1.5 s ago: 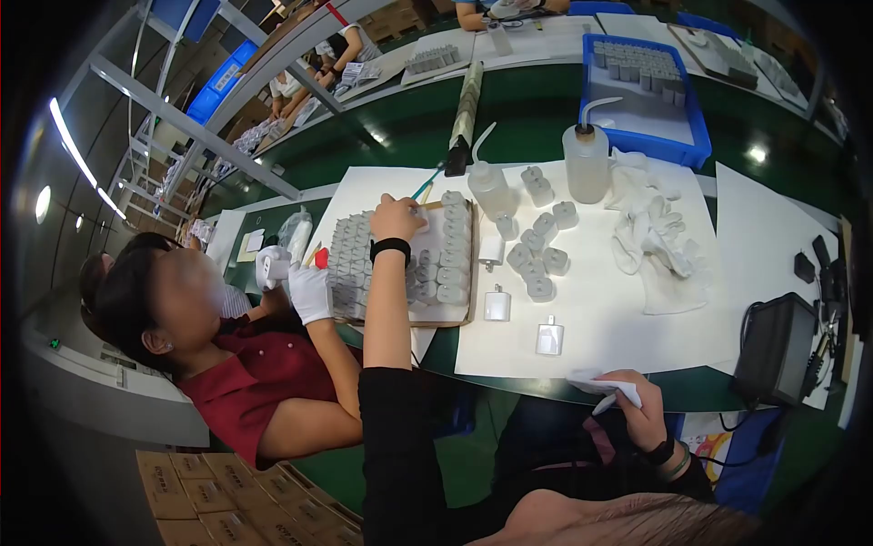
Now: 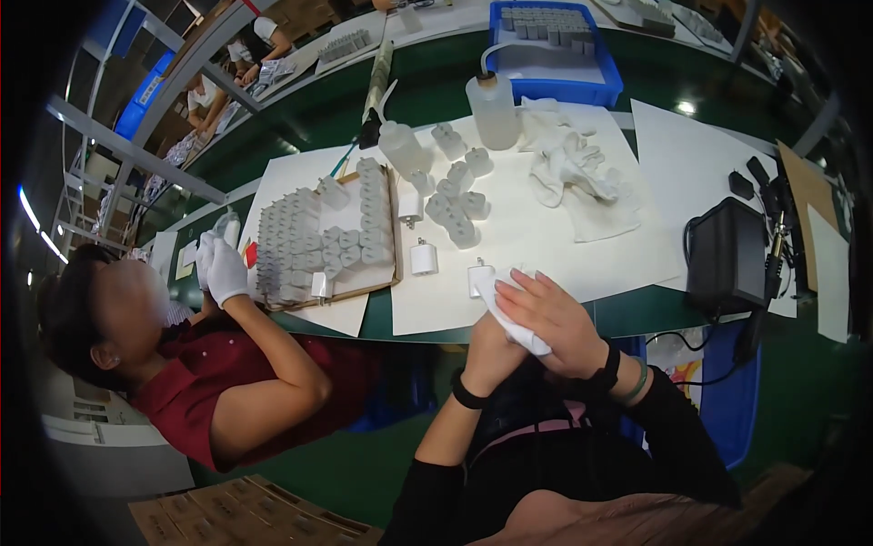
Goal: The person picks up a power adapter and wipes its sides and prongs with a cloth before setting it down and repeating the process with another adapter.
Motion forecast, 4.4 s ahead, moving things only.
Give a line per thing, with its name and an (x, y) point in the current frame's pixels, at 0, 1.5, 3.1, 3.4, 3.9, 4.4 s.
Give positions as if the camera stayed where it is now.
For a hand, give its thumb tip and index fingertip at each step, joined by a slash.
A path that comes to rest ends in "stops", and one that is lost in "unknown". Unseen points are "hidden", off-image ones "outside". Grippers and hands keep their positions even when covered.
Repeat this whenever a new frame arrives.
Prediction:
white cloth glove: (510, 311) (581, 289) (555, 342) (498, 307) (575, 311) (557, 317)
left hand: (525, 321)/(523, 301) (453, 331)/(489, 304) (454, 304)/(479, 280) (465, 313)/(498, 294) (450, 293)/(478, 277) (466, 302)/(481, 279)
right hand: (523, 346)/(499, 323) (583, 292)/(565, 270) (579, 336)/(554, 316) (520, 337)/(503, 301) (598, 300)/(569, 291) unknown

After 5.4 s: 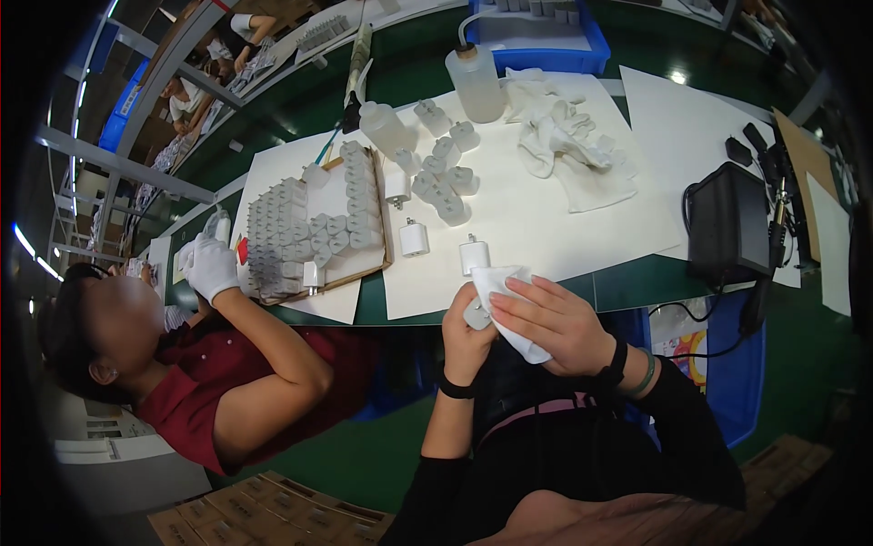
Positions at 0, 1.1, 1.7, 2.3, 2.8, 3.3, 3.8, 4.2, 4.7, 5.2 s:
white cloth glove: (509, 307) (505, 301) (524, 272) (571, 312) (569, 314) (567, 316) (570, 279) (504, 309) (504, 309) (559, 346)
white power adapter: (477, 314) hidden (494, 304) (477, 292) (491, 303) (491, 303) (487, 305) (481, 312) (483, 303) (466, 305)
left hand: (512, 318)/(493, 285) (502, 296)/(493, 281) (512, 294)/(495, 283) (476, 308)/(485, 264) (516, 316)/(484, 274) (514, 313)/(481, 277) (518, 315)/(479, 278) (508, 307)/(479, 281) (491, 297)/(475, 279) (492, 296)/(468, 278)
right hand: (526, 329)/(500, 305) (515, 324)/(498, 304) (541, 304)/(524, 267) (579, 321)/(557, 303) unknown

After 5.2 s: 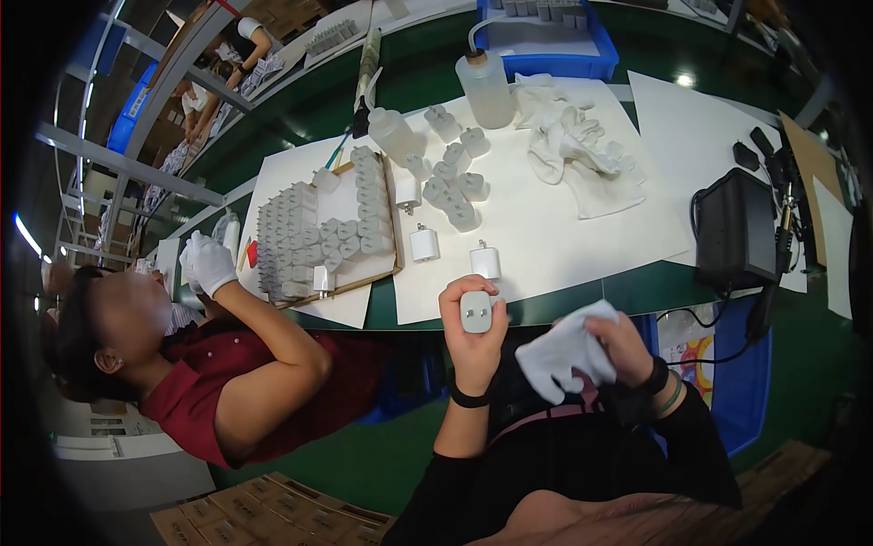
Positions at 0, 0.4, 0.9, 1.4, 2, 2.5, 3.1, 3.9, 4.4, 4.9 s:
white cloth glove: (567, 352) (570, 284) (514, 309) (523, 322) (572, 319) (484, 273) (477, 297) (507, 278) (539, 289) (544, 285)
white power adapter: (476, 311) (491, 318) (493, 311) (483, 290) (451, 283) (460, 284) (464, 290) (470, 298) (346, 233) (324, 184)
left hand: (502, 302)/(478, 285) (509, 307)/(488, 289) (502, 298)/(488, 284) (495, 280)/(476, 267) (415, 278)/(447, 256) (424, 290)/(454, 264) (437, 293)/(471, 263) (441, 284)/(478, 260) (350, 235)/(336, 214) (335, 192)/(312, 194)
right hand: (580, 333)/(560, 336) (569, 307)/(555, 275) (539, 326)/(520, 306) (539, 343)/(518, 326) (590, 310)/(566, 304) (500, 291)/(473, 260) (491, 338)/(472, 310) (525, 298)/(504, 263) (550, 287)/(531, 270) (558, 275)/(540, 268)

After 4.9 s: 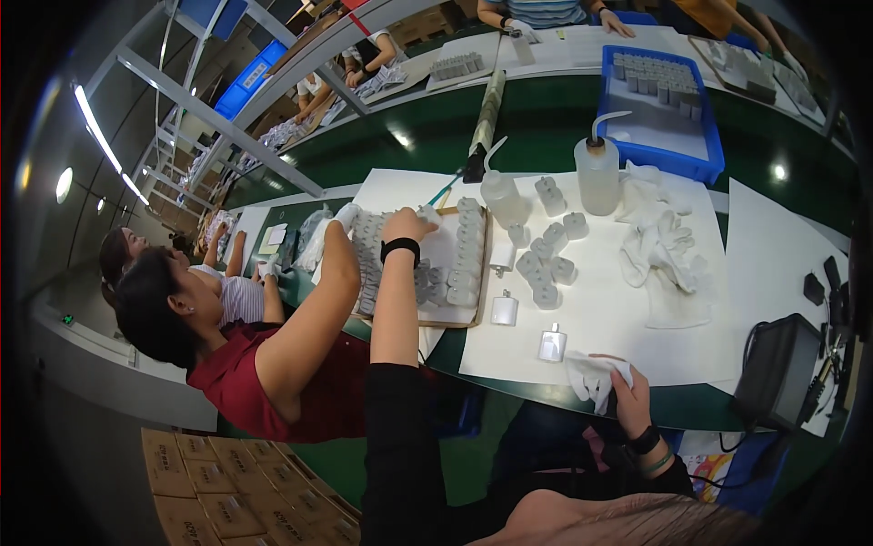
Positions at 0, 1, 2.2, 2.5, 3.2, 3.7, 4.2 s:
white cloth glove: (597, 377) (569, 176) (529, 131) (571, 136) (649, 365) stops
white power adapter: hidden hidden hidden hidden hidden (399, 224) (506, 364)
left hand: (436, 228)/(414, 221) (514, 206)/(487, 171) (514, 208)/(490, 189) (506, 206)/(483, 182) (439, 259)/(436, 259) (379, 234)/(391, 225) (531, 380)/(527, 340)
right hand: (613, 371)/(599, 360) (579, 157)/(569, 150) (539, 112)/(532, 99) (589, 124)/(576, 116) (665, 364)/(657, 352) (658, 362)/(648, 352) (665, 363)/(651, 353)

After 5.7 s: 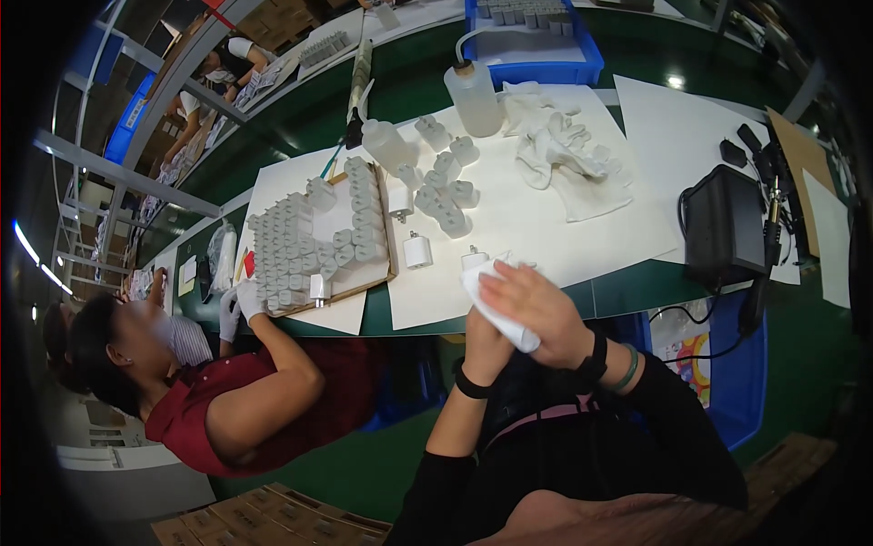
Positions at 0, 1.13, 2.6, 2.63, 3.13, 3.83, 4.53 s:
white cloth glove: (494, 300) (571, 305) (526, 297) (522, 301) (528, 308) (501, 308) (521, 352)
white power adapter: hidden (483, 275) hidden hidden hidden hidden (482, 294)
left hand: (517, 305)/(511, 288) (473, 286)/(475, 254) (484, 301)/(498, 279) (483, 299)/(499, 278) (509, 299)/(508, 274) (475, 292)/(488, 269) (463, 287)/(486, 271)
right hand: (507, 334)/(485, 307) (583, 293)/(564, 283) (528, 336)/(505, 308) (527, 338)/(504, 311) (528, 319)/(510, 287) (519, 324)/(502, 292) (538, 363)/(513, 346)

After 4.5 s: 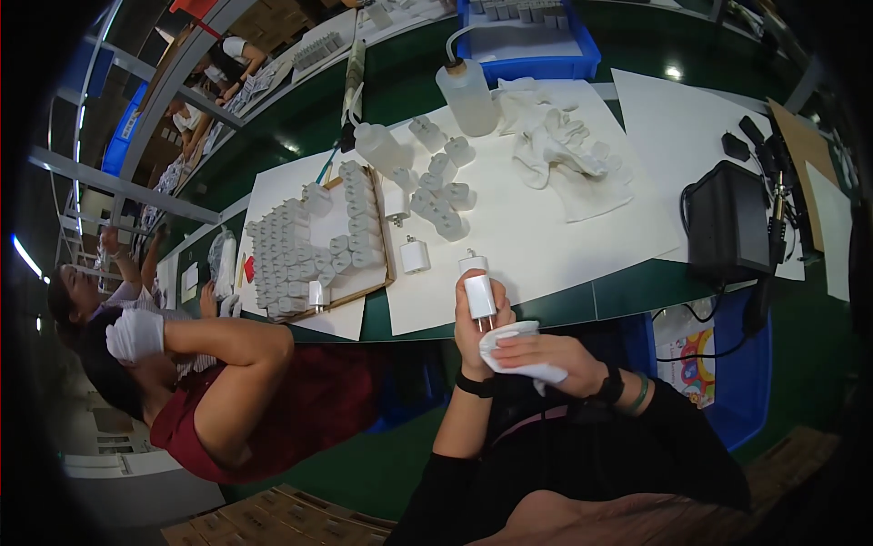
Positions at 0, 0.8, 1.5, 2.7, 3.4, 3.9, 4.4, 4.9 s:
white cloth glove: (518, 355) (497, 313) (475, 312) (493, 314) (532, 323) (495, 322) (527, 320) (501, 324)
white power adapter: (479, 296) hidden hidden (475, 316) (482, 307) (485, 305) (489, 303) (475, 314)
left hand: (459, 289)/(482, 273) (481, 298)/(484, 278) (439, 317)/(460, 277) (466, 295)/(482, 284) (469, 293)/(481, 294) (472, 306)/(489, 288) (467, 295)/(480, 285) (451, 303)/(464, 293)
right hand: (536, 366)/(511, 349) (511, 342)/(487, 315) (490, 328)/(464, 301) (501, 328)/(481, 298) (536, 331)/(514, 306) (503, 339)/(484, 318) (534, 338)/(513, 316) (512, 327)/(494, 302)

